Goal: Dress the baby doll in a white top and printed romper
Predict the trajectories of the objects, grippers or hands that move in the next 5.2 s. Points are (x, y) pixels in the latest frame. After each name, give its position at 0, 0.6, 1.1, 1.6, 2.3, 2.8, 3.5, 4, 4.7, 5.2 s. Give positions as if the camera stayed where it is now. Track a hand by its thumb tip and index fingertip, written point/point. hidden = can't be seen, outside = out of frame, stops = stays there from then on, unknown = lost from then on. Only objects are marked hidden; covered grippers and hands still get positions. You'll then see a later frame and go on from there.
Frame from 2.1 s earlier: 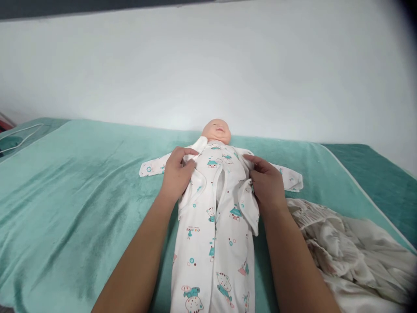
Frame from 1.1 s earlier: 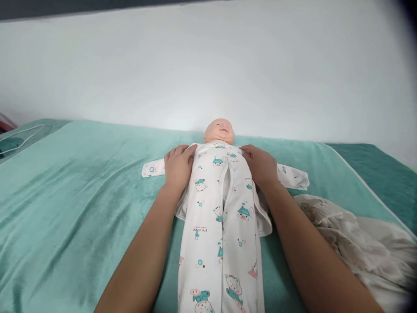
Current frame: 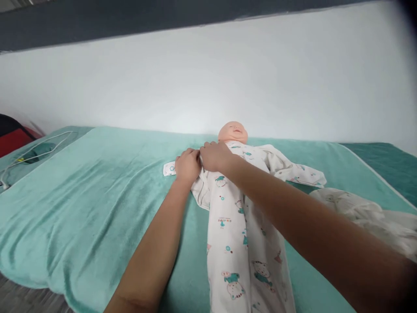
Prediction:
baby doll: (235, 167) (237, 171) (262, 169) (241, 172) (237, 166) (234, 160) (219, 164) (218, 166) (225, 169) (224, 167)
printed baby top: (204, 187) (204, 185) (219, 185) (208, 185) (300, 194) (303, 197) (294, 194) (301, 198) (283, 194) (293, 202)
printed baby pants: (242, 230) (242, 230) (242, 230) (242, 230) (242, 230) (242, 230) (242, 230) (242, 230) (242, 230) (230, 236)
left hand: (197, 155)/(201, 154) (193, 155)/(199, 154) (190, 160)/(197, 154) (192, 161)/(193, 154) (189, 168)/(190, 154) (270, 165)/(267, 166) (247, 151)/(252, 146) (249, 157)/(254, 153) (230, 152)/(230, 146) (213, 158)/(210, 155)
right hand: (205, 159)/(203, 155) (204, 162)/(204, 160) (228, 148)/(226, 145) (218, 151)/(214, 147) (281, 168)/(273, 156) (281, 167)/(275, 156) (292, 168)/(283, 154) (303, 163)/(304, 155) (286, 166)/(283, 159) (228, 159)/(233, 151)

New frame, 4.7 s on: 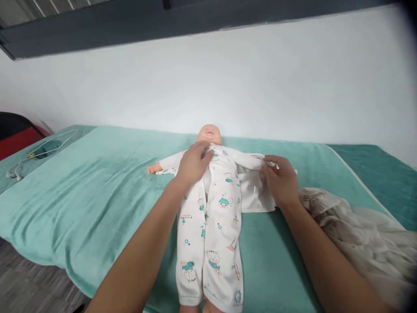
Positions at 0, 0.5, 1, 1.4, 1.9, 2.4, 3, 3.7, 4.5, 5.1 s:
printed baby pants: (210, 224) (207, 223) (206, 230) (207, 234) (210, 236) (209, 239) (210, 230) (209, 240) (208, 242) (208, 249)
left hand: (212, 152)/(214, 146) (197, 157)/(196, 154) (201, 162)/(200, 166) (189, 163)/(182, 180) (185, 181)/(185, 186) (188, 195)/(183, 190) (186, 187)/(186, 185) (191, 204)/(184, 201) (185, 215)/(181, 213) (188, 233)/(173, 240)
right hand: (265, 166)/(263, 159) (210, 157)/(216, 151) (206, 163)/(218, 165) (224, 161)/(237, 178) (242, 163)/(245, 180) (229, 201)/(235, 191) (235, 192)/(233, 179) (226, 217)/(238, 214) (226, 219)/(229, 215) (229, 238)/(237, 237)

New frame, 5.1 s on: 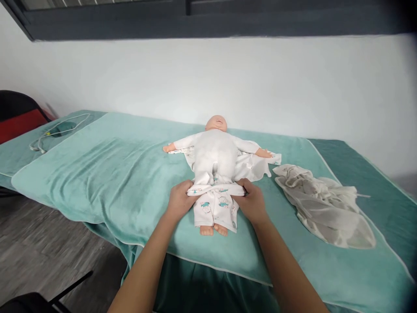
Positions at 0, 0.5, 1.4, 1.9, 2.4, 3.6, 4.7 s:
printed baby pants: (215, 204) (215, 204) (214, 201) (215, 236) (199, 270) hidden hidden
left hand: (202, 190)/(191, 195) (203, 192)/(195, 189) (207, 217)/(205, 198) (195, 237)/(201, 220) outside/(183, 270) unknown
right hand: (232, 193)/(237, 193) (228, 196)/(231, 186) (220, 217)/(228, 199) (229, 228)/(230, 222) (259, 253)/(256, 254) unknown

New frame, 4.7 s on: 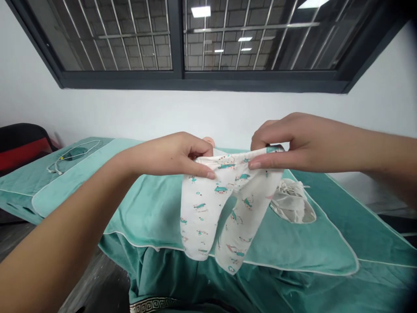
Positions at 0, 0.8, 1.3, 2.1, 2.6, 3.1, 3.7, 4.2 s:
baby doll: (209, 148) (209, 148) (209, 148) (209, 148) (204, 148) (188, 142) (155, 146) (157, 151)
printed baby top: (231, 171) (231, 171) (231, 171) (231, 171) (231, 171) (231, 171) (231, 171) (213, 172)
printed baby pants: (228, 193) (223, 174) (207, 164) (183, 200) (193, 202) stops
left hand: (218, 176)/(198, 172) (203, 134)/(192, 137) (215, 139)/(215, 115) (189, 178)/(184, 176) (206, 166)/(204, 166) (188, 146)/(192, 153) (148, 148)/(152, 158) (166, 172)/(165, 168)
right hand: (252, 168)/(260, 163) (250, 145)/(267, 153) unknown

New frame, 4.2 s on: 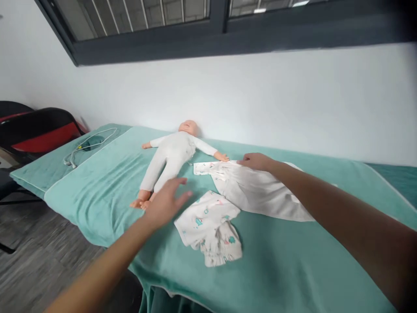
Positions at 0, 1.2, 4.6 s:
printed baby top: (255, 190) (381, 285) hidden
left hand: (188, 190)/(186, 180) (351, 254)/(326, 214) outside
right hand: (238, 161)/(243, 163) (326, 233)/(287, 224) outside

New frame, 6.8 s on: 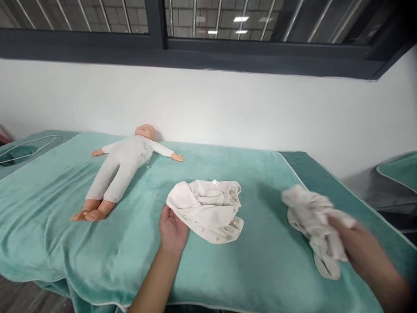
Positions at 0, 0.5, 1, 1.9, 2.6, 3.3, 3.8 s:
plain white baby top: (207, 210) (207, 211) (204, 226) (217, 202) (209, 201) (209, 191) (208, 189)
crumpled off-white garment: (315, 226) (306, 230) (309, 233) stops
left hand: (172, 200)/(177, 191) (190, 186)/(192, 181) (197, 171)/(226, 168) (166, 165)/(168, 163) (193, 185)/(190, 177) (193, 178)/(190, 163) (195, 176)/(190, 164)
right hand: (327, 212)/(317, 215) (298, 209)/(301, 208) (225, 180)/(229, 174) (272, 172)/(262, 172) (214, 187)/(219, 179) (222, 176)/(226, 170) (222, 176)/(223, 168)

